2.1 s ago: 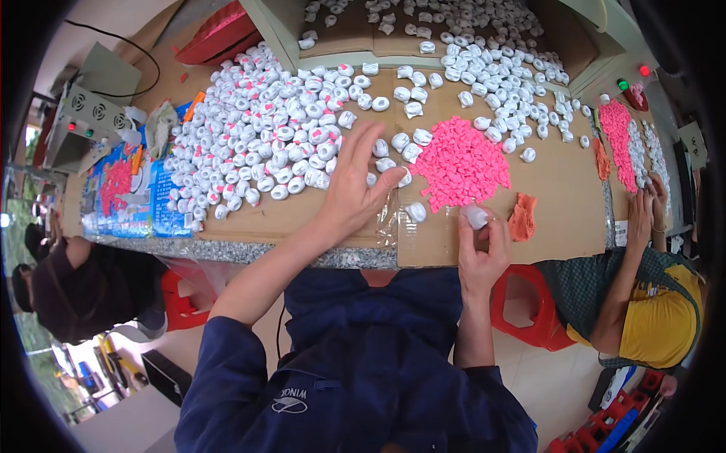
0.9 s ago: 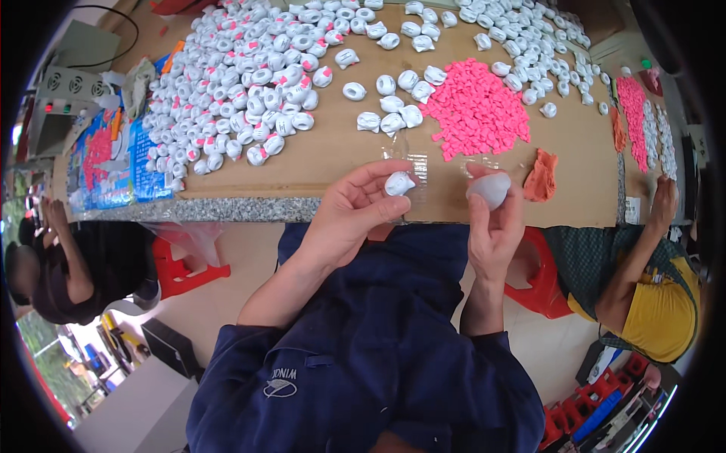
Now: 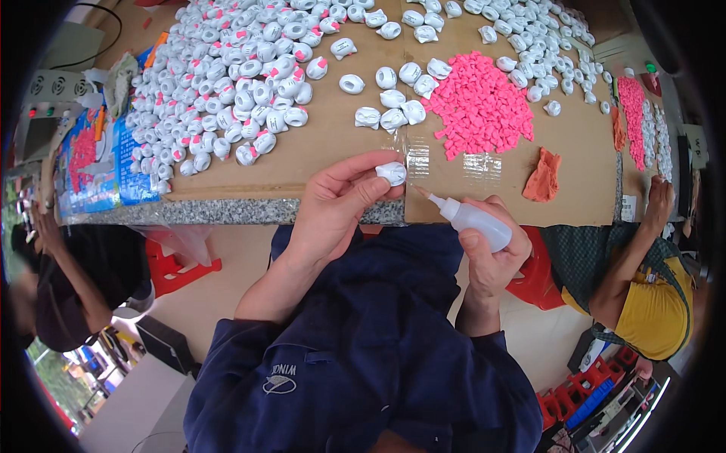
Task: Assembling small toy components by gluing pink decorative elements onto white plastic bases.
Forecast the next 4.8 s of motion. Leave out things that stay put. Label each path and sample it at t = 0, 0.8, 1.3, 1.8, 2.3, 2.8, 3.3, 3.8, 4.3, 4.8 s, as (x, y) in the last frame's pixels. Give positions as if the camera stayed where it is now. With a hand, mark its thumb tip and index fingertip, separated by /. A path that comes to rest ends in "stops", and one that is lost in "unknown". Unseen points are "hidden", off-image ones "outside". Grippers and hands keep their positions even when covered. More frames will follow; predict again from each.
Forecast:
translucent glue bottle: (476, 223) (476, 220) (490, 201) (447, 172) stops
white plastic toy base: (391, 173) (390, 172) (391, 179) (397, 195) (402, 202) (411, 206) (421, 210) (429, 215) (434, 222) (437, 228)
small pink decorative piece: hidden hidden hidden hidden hidden (469, 183) (466, 201) (446, 214) (447, 227) (447, 233)
left hand: (383, 180)/(392, 153) (384, 180)/(392, 149) (382, 186)/(391, 158) (390, 203)/(398, 177) (396, 213)/(404, 184) unknown
right hand: (453, 233)/(469, 202) (454, 227)/(467, 199) (465, 212)/(486, 181) (436, 193)/(456, 162) (492, 176)/(485, 157) (478, 189)/(480, 178) (465, 206)/(473, 199) (444, 221)/(456, 215) (437, 233)/(453, 218) (438, 238)/(453, 223)

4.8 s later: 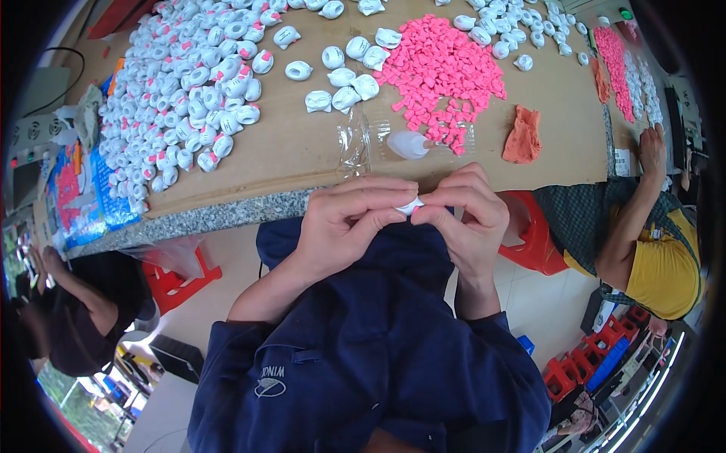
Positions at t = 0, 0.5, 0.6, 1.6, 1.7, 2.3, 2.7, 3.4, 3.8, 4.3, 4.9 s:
translucent glue bottle: (408, 145) (408, 145) (408, 145) (408, 145) (408, 145) (408, 145) (408, 145) (408, 145) (439, 170) (459, 211) (450, 207)
white plastic toy base: (408, 206) (401, 199) (400, 200) (399, 194) (397, 194) (389, 186) (387, 188) (276, 92) (264, 101) stops
white plastic toy base: (319, 101) (319, 101) (319, 101) (319, 101) (319, 101) (319, 101) (319, 101) (319, 101) (345, 154) (361, 161) (363, 163)
small pink decorative piece: (416, 210) (409, 206) (408, 207) (407, 200) (405, 200) (396, 193) (394, 195) (304, 136) (259, 109) stops
left hand: (397, 215)/(410, 196) (391, 202)/(401, 181) (392, 203)/(401, 181) (395, 208)/(404, 184) (393, 208)/(399, 182) (386, 201)/(393, 169) (384, 200)/(393, 173) (303, 112)/(305, 84) (347, 164)/(351, 131) (351, 172)/(357, 142) (354, 173)/(360, 146)
right hand: (413, 216)/(426, 198) (409, 214)/(421, 196) (411, 215)/(421, 197) (410, 198)/(422, 192) (408, 198)/(420, 192) (407, 200)/(410, 186) (404, 203)/(407, 189) (425, 175)/(442, 155) (421, 173)/(441, 144) (435, 226)/(453, 185) (429, 216)/(443, 184)

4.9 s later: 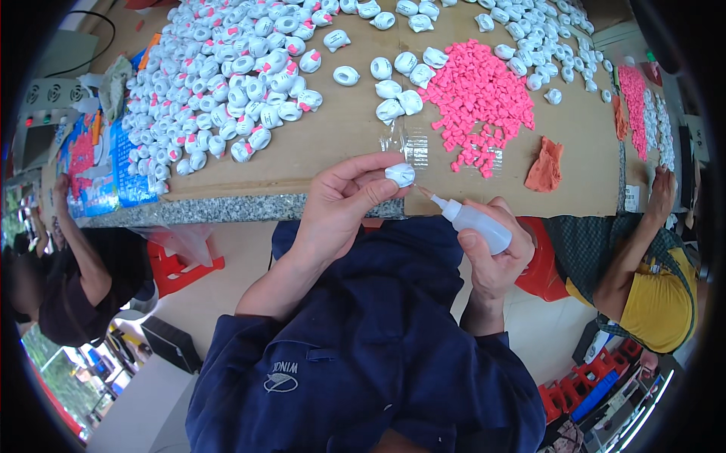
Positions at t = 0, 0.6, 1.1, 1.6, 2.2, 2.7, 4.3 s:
translucent glue bottle: (478, 226) (474, 202) (471, 183) (440, 156) stops
white plastic toy base: (399, 174) (398, 173) (397, 188) (403, 198) (420, 204) (425, 213) (326, 117)
small pink decorative piece: hidden hidden hidden (455, 171) (432, 204) (434, 218) (318, 128)
left hand: (390, 183)/(397, 157) (388, 182)/(396, 157) (387, 199)/(393, 172) (394, 207)/(401, 184) (411, 217)/(413, 192) (414, 223)/(426, 205) (318, 135)/(324, 101)

